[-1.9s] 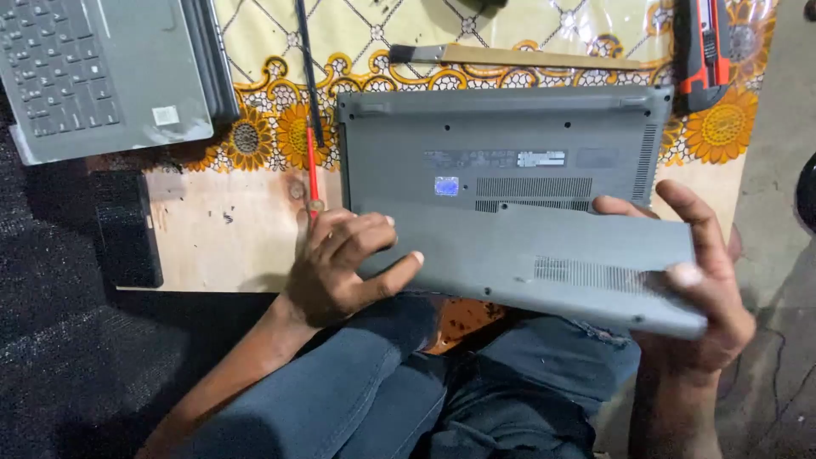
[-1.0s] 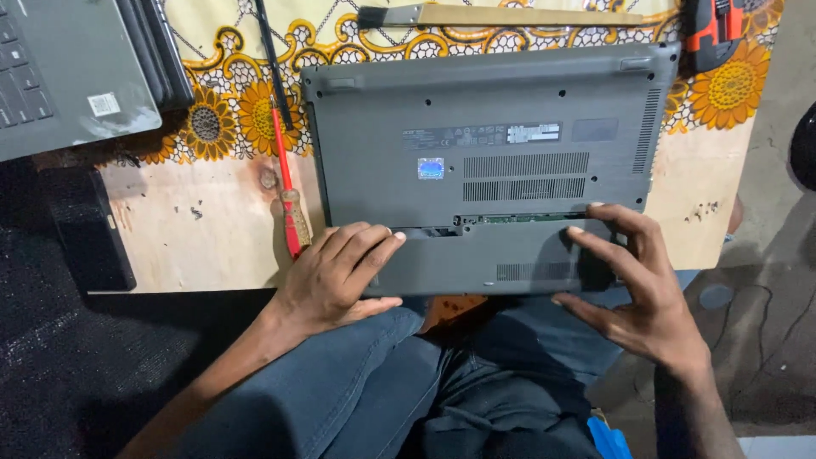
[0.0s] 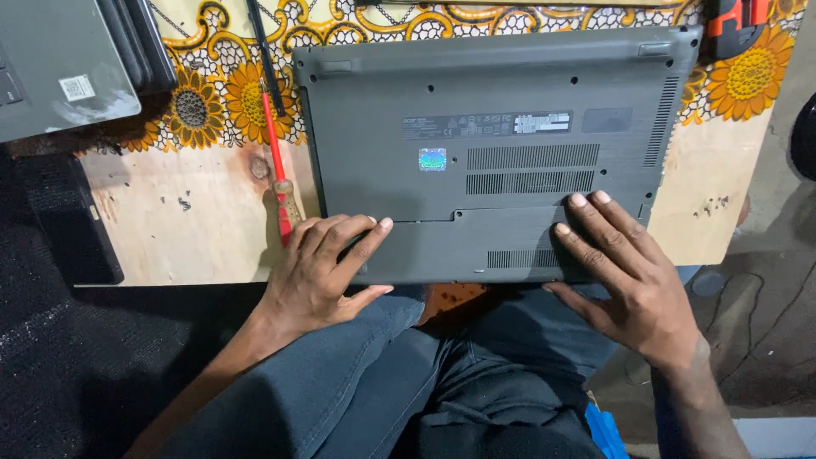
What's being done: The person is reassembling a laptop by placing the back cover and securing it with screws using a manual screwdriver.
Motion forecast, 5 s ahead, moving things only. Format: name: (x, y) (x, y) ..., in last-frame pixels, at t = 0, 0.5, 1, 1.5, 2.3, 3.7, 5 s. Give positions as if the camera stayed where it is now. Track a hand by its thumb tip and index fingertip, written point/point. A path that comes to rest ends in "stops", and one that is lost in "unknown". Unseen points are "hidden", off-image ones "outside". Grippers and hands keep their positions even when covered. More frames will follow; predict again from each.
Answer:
red screwdriver: (283, 186) (283, 186) (283, 186) (283, 186) (283, 186) (283, 186) (283, 209)
left hand: (391, 287)/(386, 222) (389, 290)/(387, 224) (394, 284)/(388, 222) (391, 279)/(387, 224) (400, 278)/(388, 222) (346, 240)/(321, 202) (294, 229)/(287, 190)
right hand: (550, 287)/(559, 227) (547, 285)/(550, 238) (547, 281)/(558, 233) (566, 279)/(625, 205) (563, 284)/(622, 215) (555, 286)/(612, 215) (545, 296)/(597, 253)

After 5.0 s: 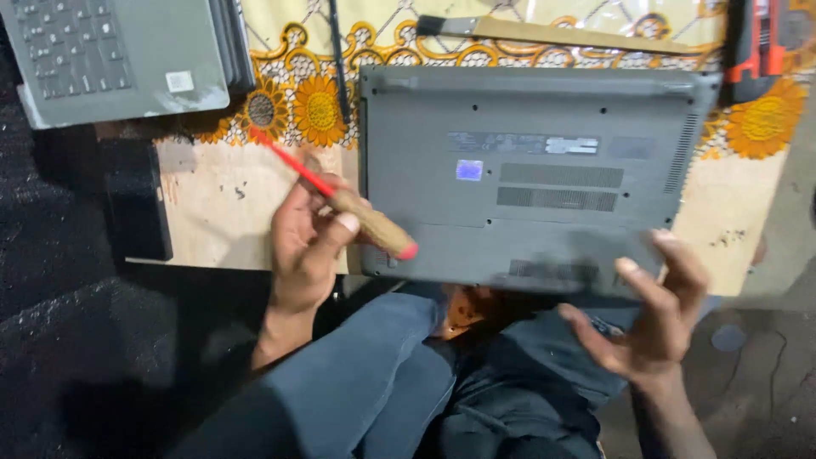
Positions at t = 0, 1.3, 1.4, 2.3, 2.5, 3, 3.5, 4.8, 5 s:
red screwdriver: (342, 200) (668, 203) (685, 203) (636, 269) (636, 272) (628, 269) (611, 285) (519, 101) (433, 62)
small black screw: hidden hidden hidden (482, 198) (480, 202) (473, 201) (483, 207) (393, 77) (348, 50)
left hand: (350, 218)/(346, 185) outside outside (468, 197)/(477, 194) (467, 198)/(478, 198) (459, 197)/(472, 199) (472, 206)/(482, 207) (451, 161)/(422, 99) (446, 160)/(425, 98)
right hand: (570, 305)/(622, 264) (687, 253)/(743, 224) (704, 254)/(765, 228) (690, 316)/outside (692, 314)/outside (680, 319)/(804, 306) (633, 330)/(660, 291) (554, 120)/(558, 56) (457, 79)/(431, 52)

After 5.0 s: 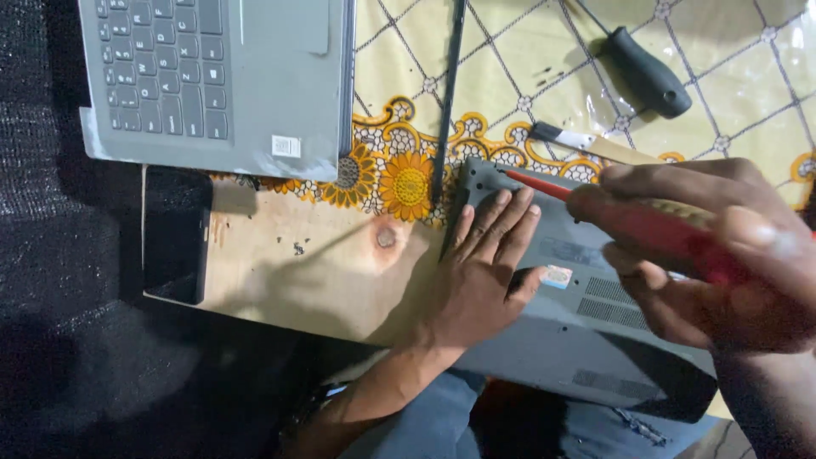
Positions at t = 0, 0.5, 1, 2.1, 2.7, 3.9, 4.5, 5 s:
red screwdriver: (589, 204) (515, 175) (493, 162) (476, 195) (472, 197) (479, 200) (491, 172) (510, 179)
small black screw: (501, 171) (457, 153) (450, 156) hidden hidden hidden hidden hidden
left hand: (544, 270)/(537, 208) (540, 270)/(533, 212) (544, 270)/(531, 213) (536, 271)/(527, 237) (534, 276)/(524, 240) (534, 275)/(520, 242) (540, 270)/(520, 240) (540, 271)/(531, 217)
right hand: (628, 238)/(602, 204) (545, 217)/(589, 168) (504, 194)/(523, 131) (511, 228)/(505, 214) (495, 233)/(513, 235) (511, 257)/(492, 221) (478, 188)/(526, 184) (520, 220)/(506, 158)

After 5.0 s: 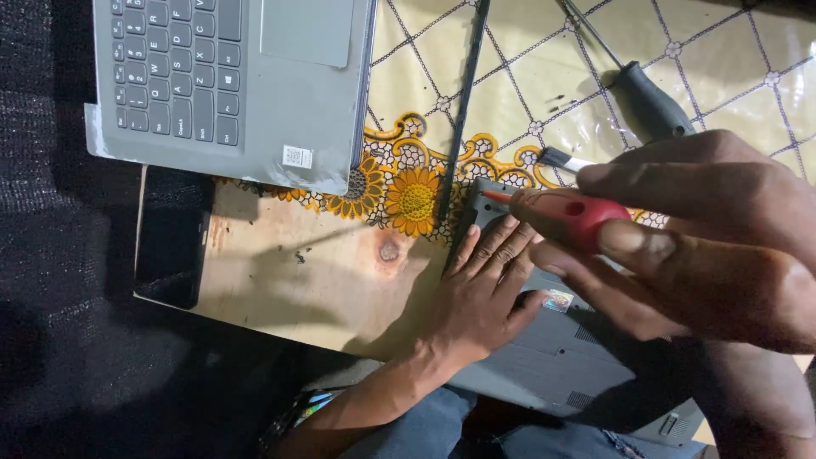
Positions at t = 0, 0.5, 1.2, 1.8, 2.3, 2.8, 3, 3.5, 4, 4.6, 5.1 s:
red screwdriver: (533, 208) (520, 247) (719, 193) (651, 212) (682, 196) (719, 313) (687, 303) (721, 263) (737, 229) (621, 258) (610, 293)
small black screw: hidden hidden hidden (573, 101) (592, 104) (538, 193) (514, 195) (476, 205) hidden hidden hidden
left hand: (546, 293)/(539, 239) (436, 235)/(457, 215) (431, 217)/(429, 203) (523, 119)/(518, 114) (506, 171)/(511, 155) (521, 206)/(516, 182) (490, 191)/(487, 173) (461, 207)/(470, 201) (468, 160)/(473, 150) (451, 142)/(452, 150) (454, 145)/(447, 137)
right hand: (542, 249)/(530, 186) (576, 306)/(663, 248) (778, 60)/outside (601, 91)/(586, 82) (609, 94)/(602, 88) (551, 212)/(558, 215) (558, 193)/(561, 196) (651, 138)/(703, 167) (708, 161)/(726, 160) (626, 251)/(613, 222) (589, 293)/(573, 290)

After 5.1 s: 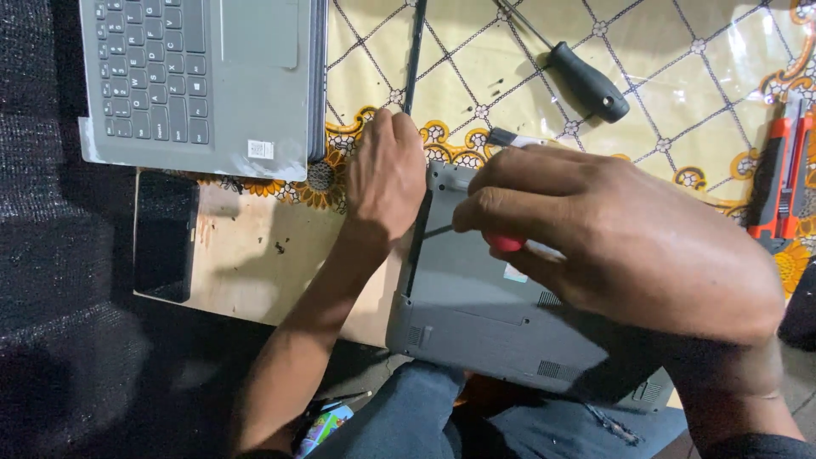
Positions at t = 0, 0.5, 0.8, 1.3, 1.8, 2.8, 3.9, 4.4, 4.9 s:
red screwdriver: (501, 237) (525, 170) (521, 169) (507, 191) (504, 192) (524, 195) (472, 162) (457, 158) (445, 161)
small black screw: hidden (424, 167) (405, 155) (385, 155) (381, 152) (409, 187) (416, 174) (413, 172) hidden
left hand: (410, 137)/(404, 131) (408, 162)/(417, 154) (392, 159)/(398, 152) (373, 155)/(384, 145) (369, 155)/(381, 148) (400, 189)/(406, 184) (423, 191)/(424, 163) (428, 193)/(428, 159) (429, 192)/(430, 162)
right hand: (486, 239)/(469, 236) (512, 235)/(509, 168) (512, 233)/(530, 173) (503, 236)/(562, 209) (543, 235)/(541, 229) (560, 224)/(574, 193) (487, 175)/(479, 106) (473, 167)/(454, 111) (456, 165)/(437, 125)

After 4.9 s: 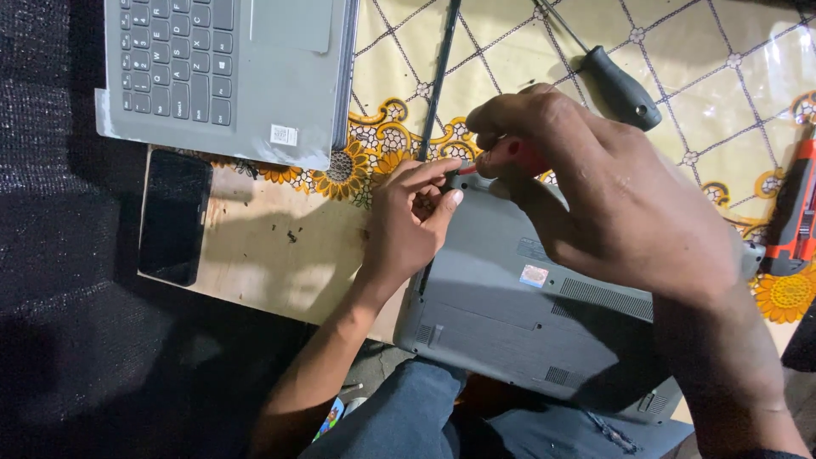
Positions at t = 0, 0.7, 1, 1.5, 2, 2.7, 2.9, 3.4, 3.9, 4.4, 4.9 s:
red screwdriver: (495, 162) (466, 185) (453, 178) (433, 194) (446, 192) (470, 172) (455, 163) (467, 162) (730, 186) outside outside
left hand: (456, 192)/(459, 161) (452, 194)/(456, 163) (448, 192)/(454, 162) (446, 194)/(456, 164) (447, 198)/(453, 162) (450, 192)/(456, 163) (447, 189)/(454, 163) (453, 192)/(457, 164) (459, 195)/(453, 156) (525, 301)/(537, 273) (515, 305)/(519, 276)
right hand: (505, 167)/(491, 125) (462, 238)/(482, 193) (443, 213)/(482, 208) (458, 216)/(475, 221) (418, 209)/(464, 211) (453, 170)/(518, 172) (438, 194)/(475, 159) (458, 155)/(513, 162) (772, 202)/outside outside outside

